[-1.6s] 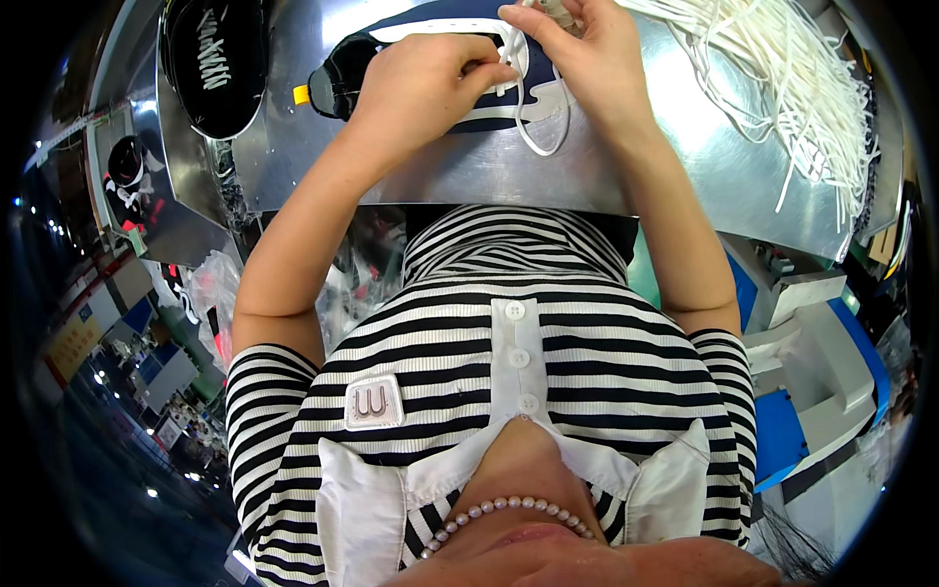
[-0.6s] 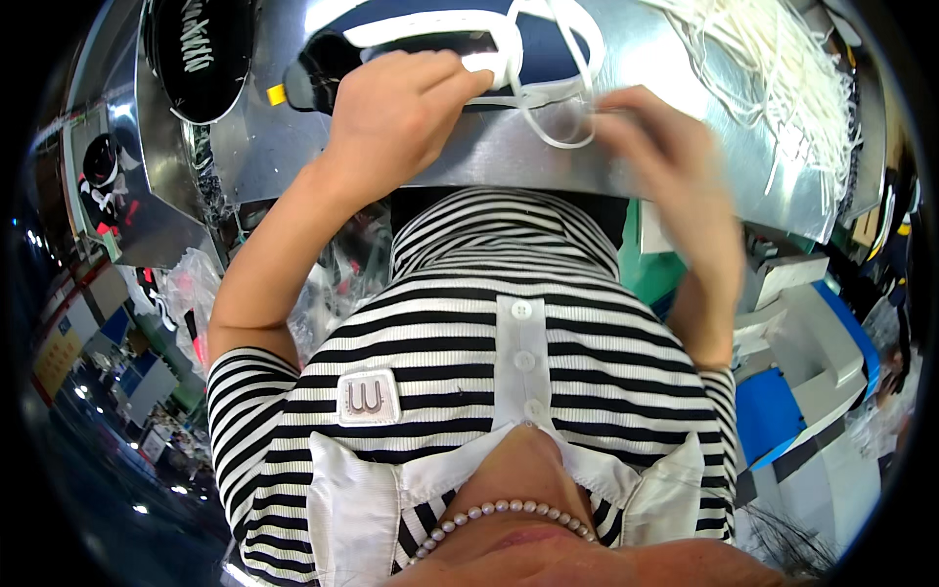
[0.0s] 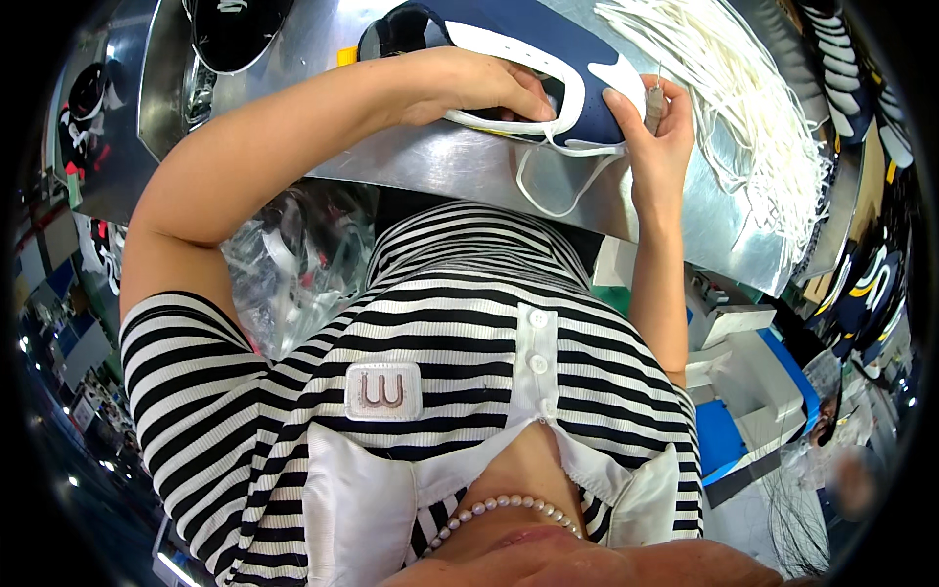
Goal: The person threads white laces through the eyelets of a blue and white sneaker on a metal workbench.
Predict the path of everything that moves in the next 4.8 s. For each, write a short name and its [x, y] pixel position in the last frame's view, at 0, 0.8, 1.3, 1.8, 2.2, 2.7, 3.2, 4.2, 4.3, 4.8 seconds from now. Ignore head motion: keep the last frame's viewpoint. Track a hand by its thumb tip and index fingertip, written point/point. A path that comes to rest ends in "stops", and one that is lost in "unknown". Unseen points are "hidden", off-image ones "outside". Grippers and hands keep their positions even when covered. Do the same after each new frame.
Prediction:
blue and white sneaker upper: [514, 70] [602, 97] [603, 93] [530, 85] [529, 74] [546, 80] [533, 77] [537, 91] stops
white shoelace: [540, 183] [368, 32] [630, 120] [580, 115] [570, 137] [562, 157] [584, 139] [573, 106] [572, 105] [585, 129]
small lacing awl: [654, 106] [710, 142] [712, 143] [621, 97] [614, 110] [605, 67] [609, 58] [579, 160] stops
left hand: [553, 110]/[542, 114] [182, 23]/[176, 22] [615, 66]/[620, 58] [578, 57]/[556, 89] [568, 90]/[550, 87] [575, 107]/[572, 105] [579, 106]/[568, 79] [539, 125]/[528, 97] [540, 129]/[527, 101] [548, 137]/[532, 106]
right hand: [604, 91]/[637, 80] [687, 116]/[687, 112] [669, 118]/[676, 108] [590, 87]/[605, 72] [593, 105]/[607, 96] [579, 103]/[590, 100] [603, 63]/[603, 52] [574, 160]/[582, 145] [570, 158]/[580, 146] [575, 156]/[588, 147]

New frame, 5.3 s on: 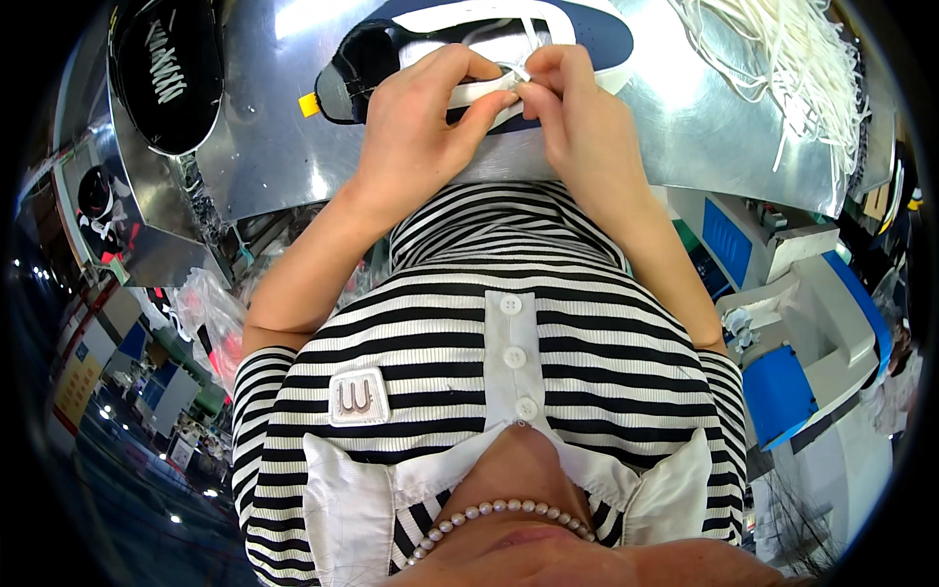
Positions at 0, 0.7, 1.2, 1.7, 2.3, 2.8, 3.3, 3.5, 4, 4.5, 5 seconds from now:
blue and white sneaker upper: [477, 51] [488, 60] [491, 64] [487, 68] [476, 73] [483, 77] [504, 79] [473, 89] [476, 92] [475, 90] [488, 76]
white shoelace: [522, 66] [549, 79] [550, 99] [532, 85] [540, 153] [539, 134] [560, 83] [533, 98] [545, 107] [537, 105] [550, 92]
small lacing awl: [540, 91] [570, 113] [571, 118] [551, 119] [516, 84] [556, 102] outside [569, 36] [588, 64] [570, 77] [601, 57]
left hand: [501, 99]/[488, 78] [515, 91]/[512, 75] [504, 105]/[515, 86] [501, 119]/[500, 100] [490, 142]/[495, 133] [494, 147]/[499, 134] [505, 149]/[506, 116] [511, 110]/[481, 32] [510, 81]/[481, 36] [495, 83]/[474, 43] [480, 68]/[478, 17]
right hand: [521, 91]/[539, 69] [567, 122]/[567, 87] [563, 129]/[568, 102] [543, 122]/[564, 91] [517, 100]/[511, 87] [544, 116]/[535, 95] outside [514, 49]/[521, 27] [564, 70]/[572, 40] [547, 88]/[555, 70] [575, 66]/[591, 42]

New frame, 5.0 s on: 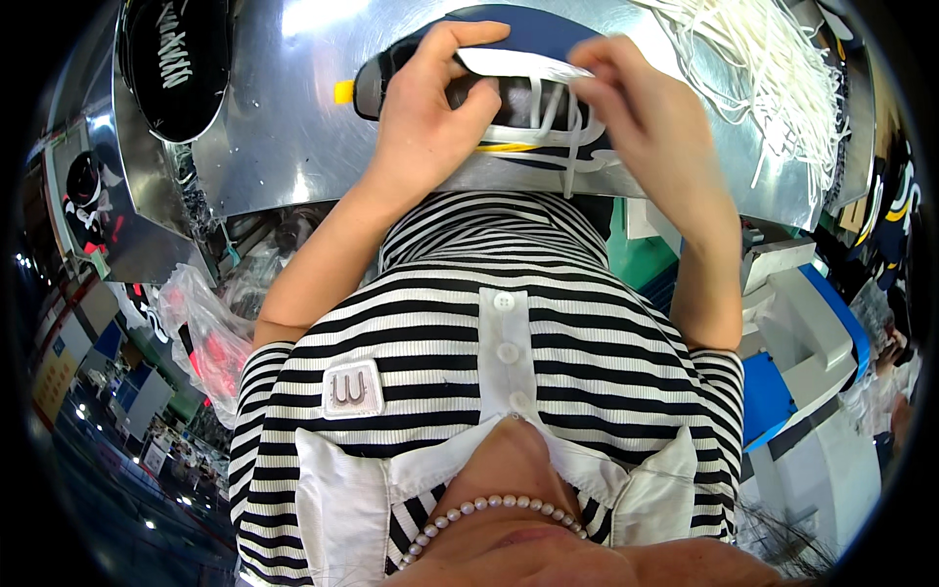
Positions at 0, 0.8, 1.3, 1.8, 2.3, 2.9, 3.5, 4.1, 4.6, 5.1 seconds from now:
blue and white sneaker upper: [496, 91] [503, 57] [494, 2] [504, 48] [494, 59] [496, 53] [494, 69] [476, 79] [488, 83] [475, 82]
white shoelace: [552, 110] [545, 72] [548, 50] [548, 99] [542, 49] [544, 54] [542, 78] [521, 126] [544, 87] [528, 90]
small lacing awl: [602, 81] [574, 134] [622, 187] [556, 219] [590, 65] [599, 124] [576, 108] [546, 67] [684, 38] [574, 49]
left hand: [490, 83]/[492, 34] [519, 115]/[517, 73] [517, 49]/[527, 24] [521, 79]/[527, 49] [525, 90]/[516, 58] [532, 87]/[507, 65] [520, 110]/[514, 90] [493, 116]/[500, 106] [511, 128]/[515, 80] [509, 74]/[482, 30]
right hand: [577, 88]/[594, 66] [546, 130]/[566, 126] [567, 179]/[572, 157] [527, 220]/[523, 205] [551, 61]/[563, 41] [574, 115]/[583, 101] [542, 112]/[560, 99] [520, 83]/[514, 55] [632, 37]/[626, 12] [532, 49]/[541, 33]

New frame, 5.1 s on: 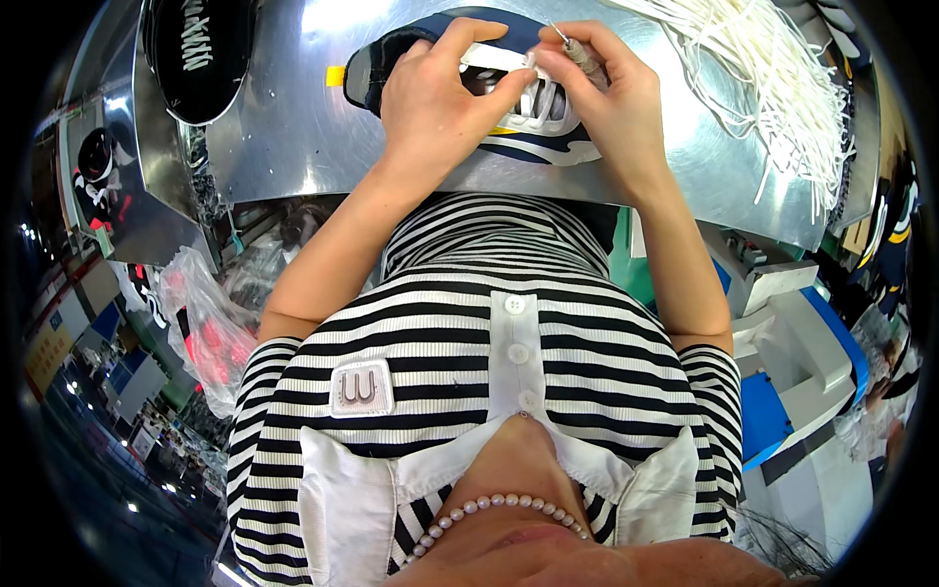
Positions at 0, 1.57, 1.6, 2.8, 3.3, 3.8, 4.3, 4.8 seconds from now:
blue and white sneaker upper: [484, 85] [507, 96] [507, 96] [517, 81] [518, 97] [512, 81] [534, 52] [518, 56]
white shoelace: [536, 95] [554, 112] [554, 112] [566, 97] [545, 104] [540, 93] [563, 56] [550, 58]
small lacing awl: [581, 56] [598, 91] [598, 91] [631, 89] [576, 102] [557, 85] [537, 141] [574, 114]
left hand: [518, 79]/[494, 36] [522, 95]/[511, 47] [521, 95]/[511, 47] [525, 80]/[505, 14] [538, 82]/[526, 27] [532, 66]/[524, 28] [530, 15]/outside [501, 90]/[500, 60]
right hand: [540, 55]/[549, 40] [583, 96]/[585, 83] [583, 96]/[584, 82] [591, 72]/[597, 55] [547, 96]/[540, 76] [548, 76]/[538, 59] [505, 136]/[497, 117] [535, 104]/[544, 104]

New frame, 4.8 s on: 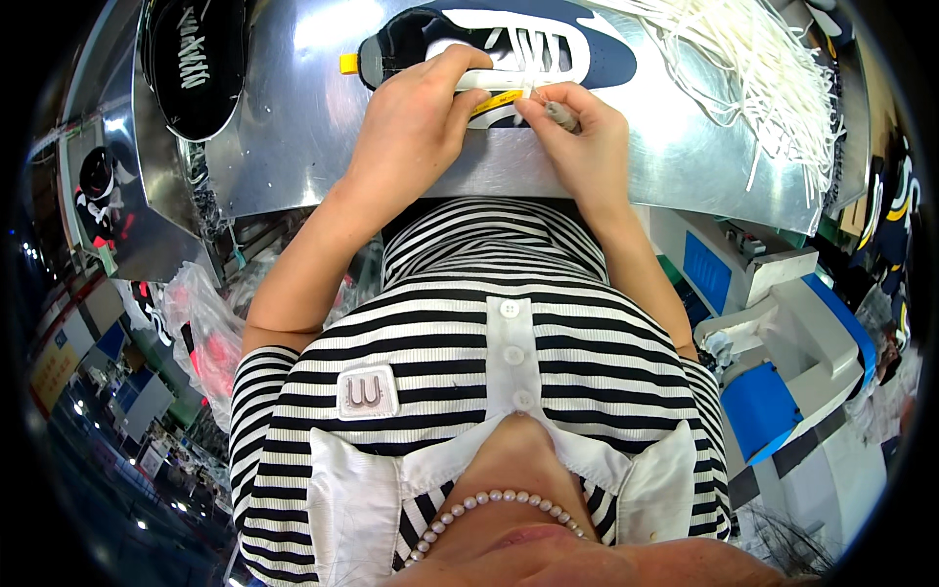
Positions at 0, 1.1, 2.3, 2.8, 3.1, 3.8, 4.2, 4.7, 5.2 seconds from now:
blue and white sneaker upper: [496, 59] [502, 50] [496, 40] [163, 178] [185, 83] [191, 72] stops
white shoelace: [528, 59] [535, 52] [531, 35] [252, 48] [182, 77] [187, 68] stops
small lacing awl: [559, 113] [552, 99] [622, 58] [564, 90] [568, 71] outside outside outside [566, 24]
blue and white sneaker upper: hidden hidden hidden outside outside outside [395, 42] [412, 42] [434, 66]
white shoelace: hidden hidden hidden hidden hidden hidden hidden [523, 300] [496, 128]
left hand: [485, 94]/[482, 65] [511, 112]/[517, 86] [455, 96]/[425, 64] [282, 99]/[257, 64] [224, 38]/[210, 22] outside [532, 125]/[543, 92] [385, 30]/[369, 25] outside/[502, 40]
right hand: [520, 106]/[529, 105] [522, 96]/[533, 98] [591, 46]/[591, 32] [537, 88]/[536, 83] [539, 65]/[542, 59] outside unknown

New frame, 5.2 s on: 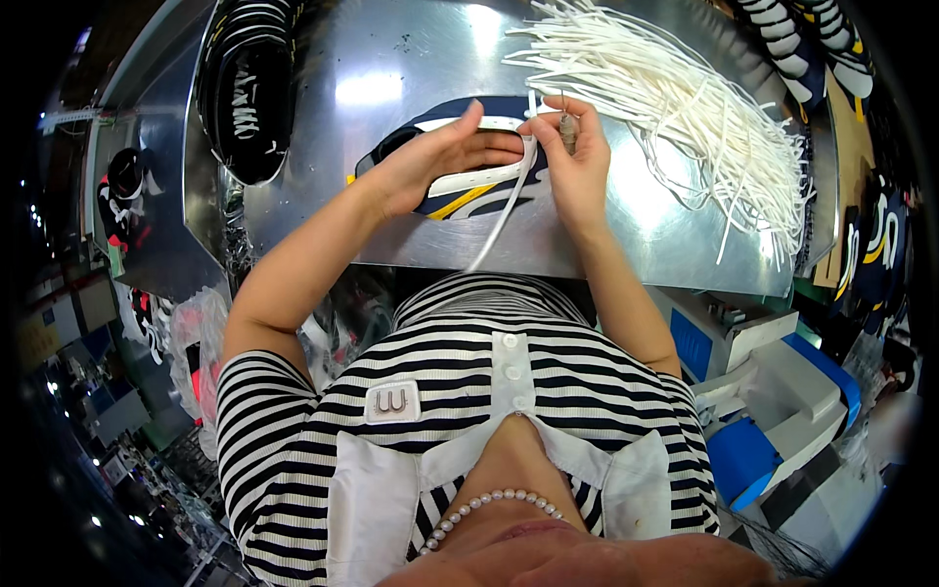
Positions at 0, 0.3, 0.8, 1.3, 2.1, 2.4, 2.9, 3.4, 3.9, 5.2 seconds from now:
small lacing awl: [568, 128] [587, 132] [563, 165] [557, 182] [593, 118] [603, 132] [577, 292] [588, 117] [590, 186] hidden
blue and white sneaker upper: [462, 156] [479, 131] [472, 147] [466, 154] [461, 137] [448, 127] [435, 103] [487, 152] [491, 154] [488, 138]
white shoelace: [506, 213] [541, 210] [527, 219] [514, 225] [501, 208] [504, 198] [548, 207] [552, 192] [541, 183] [512, 254]
left hand: [477, 102]/[516, 138] [492, 92]/[541, 116] [513, 149]/[525, 146] [503, 165]/[512, 157] [475, 126]/[474, 137] [465, 158]/[463, 138] [452, 95]/[455, 68] [519, 166]/[508, 149] [536, 155]/[505, 154] [483, 192]/[509, 176]
right hand: [533, 123]/[540, 104] [547, 125]/[559, 97] [529, 156]/[557, 138] [541, 177]/[544, 178] [545, 125]/[566, 105] [560, 124]/[564, 115] [550, 295]/[546, 289] [553, 113]/[550, 105] [568, 172]/[571, 172] [617, 151]/[618, 143]

